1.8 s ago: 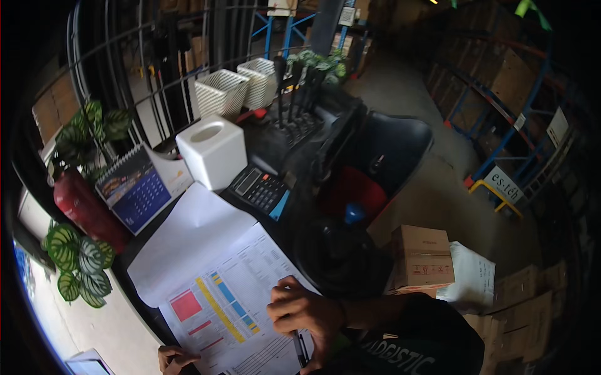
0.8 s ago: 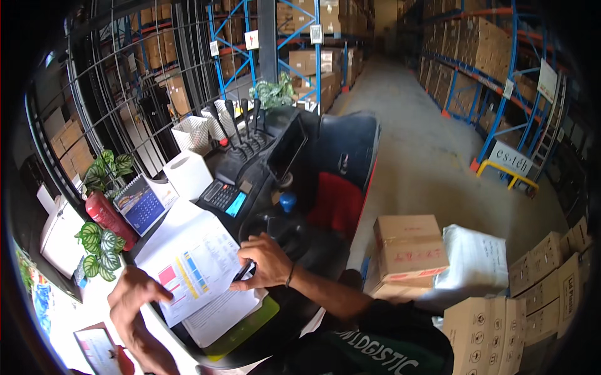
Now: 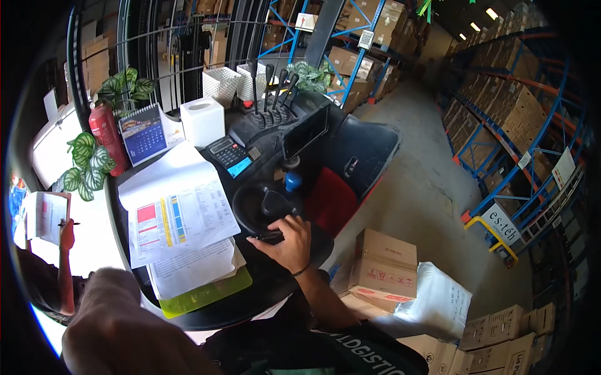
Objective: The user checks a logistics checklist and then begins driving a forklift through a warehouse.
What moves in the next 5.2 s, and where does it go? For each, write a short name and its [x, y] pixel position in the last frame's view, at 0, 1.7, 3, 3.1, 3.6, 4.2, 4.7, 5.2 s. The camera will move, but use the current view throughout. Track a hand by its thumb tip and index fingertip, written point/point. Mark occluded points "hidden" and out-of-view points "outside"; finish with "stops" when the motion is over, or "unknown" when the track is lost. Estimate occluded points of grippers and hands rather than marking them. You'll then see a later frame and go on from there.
black ballpoint pen: [269, 235] [154, 249] [157, 226] [160, 210] [154, 161] hidden hidden hidden
right hand: [253, 237]/[274, 231] outside/[249, 350] [171, 227]/[166, 217] [174, 209]/[171, 200] [167, 157]/[169, 155] [166, 164]/[170, 155] [211, 172]/[224, 155] [212, 173]/[227, 154]

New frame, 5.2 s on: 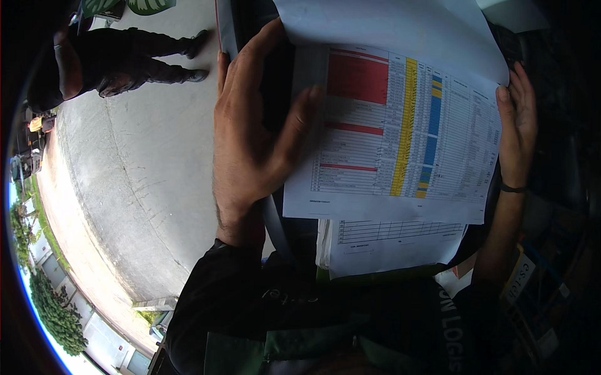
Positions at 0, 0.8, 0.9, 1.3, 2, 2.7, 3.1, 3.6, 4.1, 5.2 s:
left hand: [311, 91]/[281, 28] [310, 101]/[277, 28] [306, 101]/[273, 31] [310, 105]/[272, 28] [323, 113]/[272, 23] [311, 99]/[270, 24] [318, 100]/[273, 24] [314, 99]/[271, 23] [312, 100]/[272, 22] [316, 106]/[274, 16]
right hand: [501, 88]/[515, 67] [493, 92]/[512, 70] [493, 92]/[512, 69] [502, 94]/[521, 73] [514, 101]/[537, 79] [512, 94]/[529, 80] [525, 96]/[516, 83] [528, 99]/[515, 91] [529, 104]/[516, 95] [532, 102]/[519, 92]

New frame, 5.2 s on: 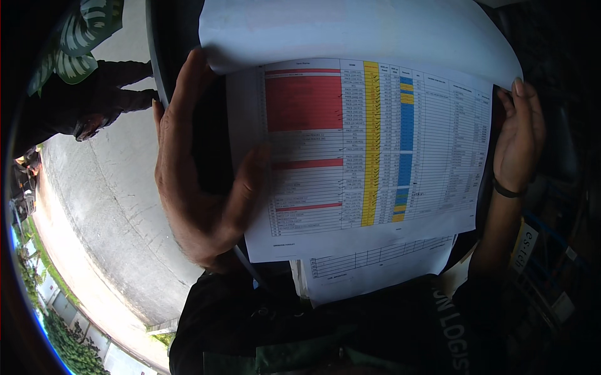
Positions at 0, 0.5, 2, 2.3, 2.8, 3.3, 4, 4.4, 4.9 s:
stapled color-coded checklist sheets: [370, 146] [369, 149] [359, 155] [355, 158] [358, 155] [356, 155] [355, 155] [357, 164] [361, 155]
left hand: [261, 147]/[195, 52] [255, 149]/[196, 61] [244, 163]/[190, 75] [243, 161]/[186, 76] [250, 157]/[190, 74] [254, 155]/[191, 69] [265, 149]/[193, 59] [245, 159]/[154, 103] [289, 233]/[269, 190]
right hand: [521, 87]/[504, 76] [563, 122]/[528, 96] [513, 95]/[515, 72] [510, 94]/[513, 72] [507, 89]/[507, 67] [505, 89]/[500, 69] [510, 91]/[501, 76] [544, 137]/[539, 111] [507, 270]/[504, 201]

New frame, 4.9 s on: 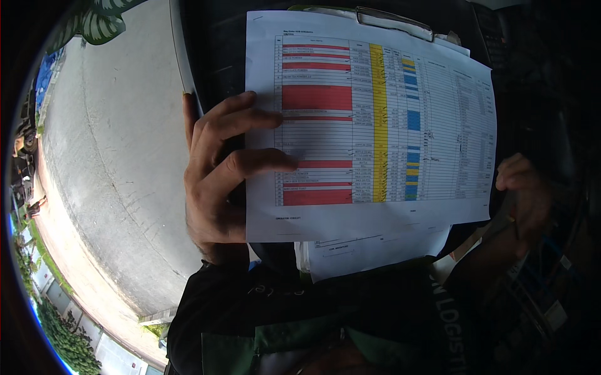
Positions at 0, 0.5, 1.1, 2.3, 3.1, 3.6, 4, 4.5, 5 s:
stapled color-coded checklist sheets: [376, 127] [368, 124] [366, 124] [360, 125] [359, 127] [362, 119] stops
left hand: [299, 204]/[284, 154] [298, 221]/[284, 147] [287, 204]/[284, 133] [285, 197]/[279, 147] [273, 200]/[279, 149] [280, 198]/[285, 144] [282, 195]/[290, 143] [296, 197]/[280, 140] [296, 208]/[287, 141]
right hand: [514, 249]/[509, 181] [394, 171]/[396, 99] [382, 161]/[387, 96] [386, 184]/[386, 143] [430, 69]/[433, 45] outside unknown

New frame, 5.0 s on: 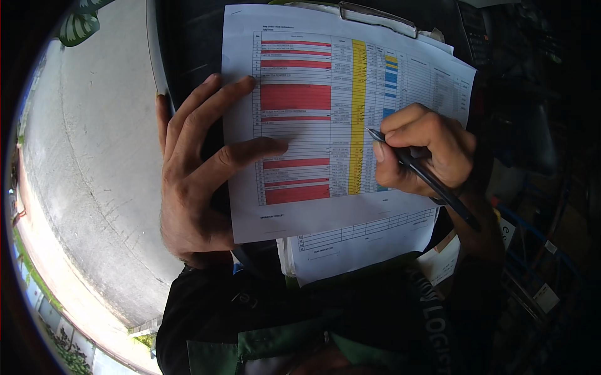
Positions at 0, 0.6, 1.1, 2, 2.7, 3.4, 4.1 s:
black ballpoint pen: [424, 177] [403, 177] [416, 151] [414, 205] [411, 188] [412, 204] [413, 208]
left hand: [280, 219]/[268, 146] [276, 208]/[271, 151] [279, 202]/[261, 154] outside outside [283, 65]/outside [298, 71]/outside
right hand: [369, 144]/[394, 138] [346, 145]/[369, 139] [355, 117]/[379, 109] [379, 178]/[399, 166] [373, 162]/[393, 155] [381, 178]/[395, 172] [379, 182]/[398, 182]

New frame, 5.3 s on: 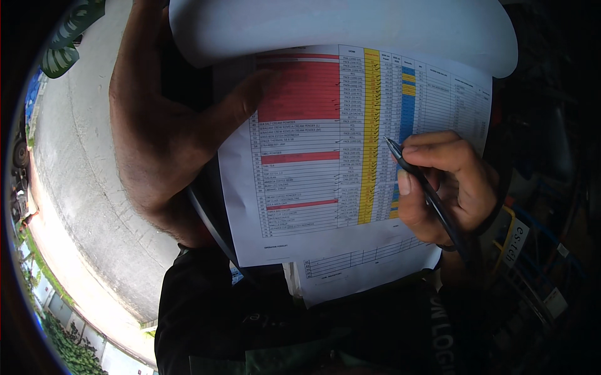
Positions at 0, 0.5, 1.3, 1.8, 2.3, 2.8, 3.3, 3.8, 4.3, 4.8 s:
black ballpoint pen: [430, 195] [428, 200] [385, 244] [335, 267] [352, 263] [382, 259] [414, 246] [430, 243] [428, 239] [401, 248]
stapled color-coded checklist sheets: [362, 141] [365, 140] [326, 143] [325, 150] [331, 150] [348, 149] [361, 150] [369, 145] [351, 143] [340, 147]
left hand: [293, 72]/outside [280, 60]/outside [262, 69]/outside [244, 72]/outside [267, 82]/outside [276, 80]/outside [286, 79]/outside [300, 58]/outside [257, 80]/outside [258, 80]/outside
right hand: [398, 174]/[411, 157] [396, 179]/[413, 168] [355, 242]/[357, 217] [319, 273]/[309, 240] [335, 264]/[328, 228] [353, 247]/[358, 217] [397, 240]/[406, 218] [409, 228]/[421, 207] [409, 223]/[418, 204] [375, 232]/[384, 216]

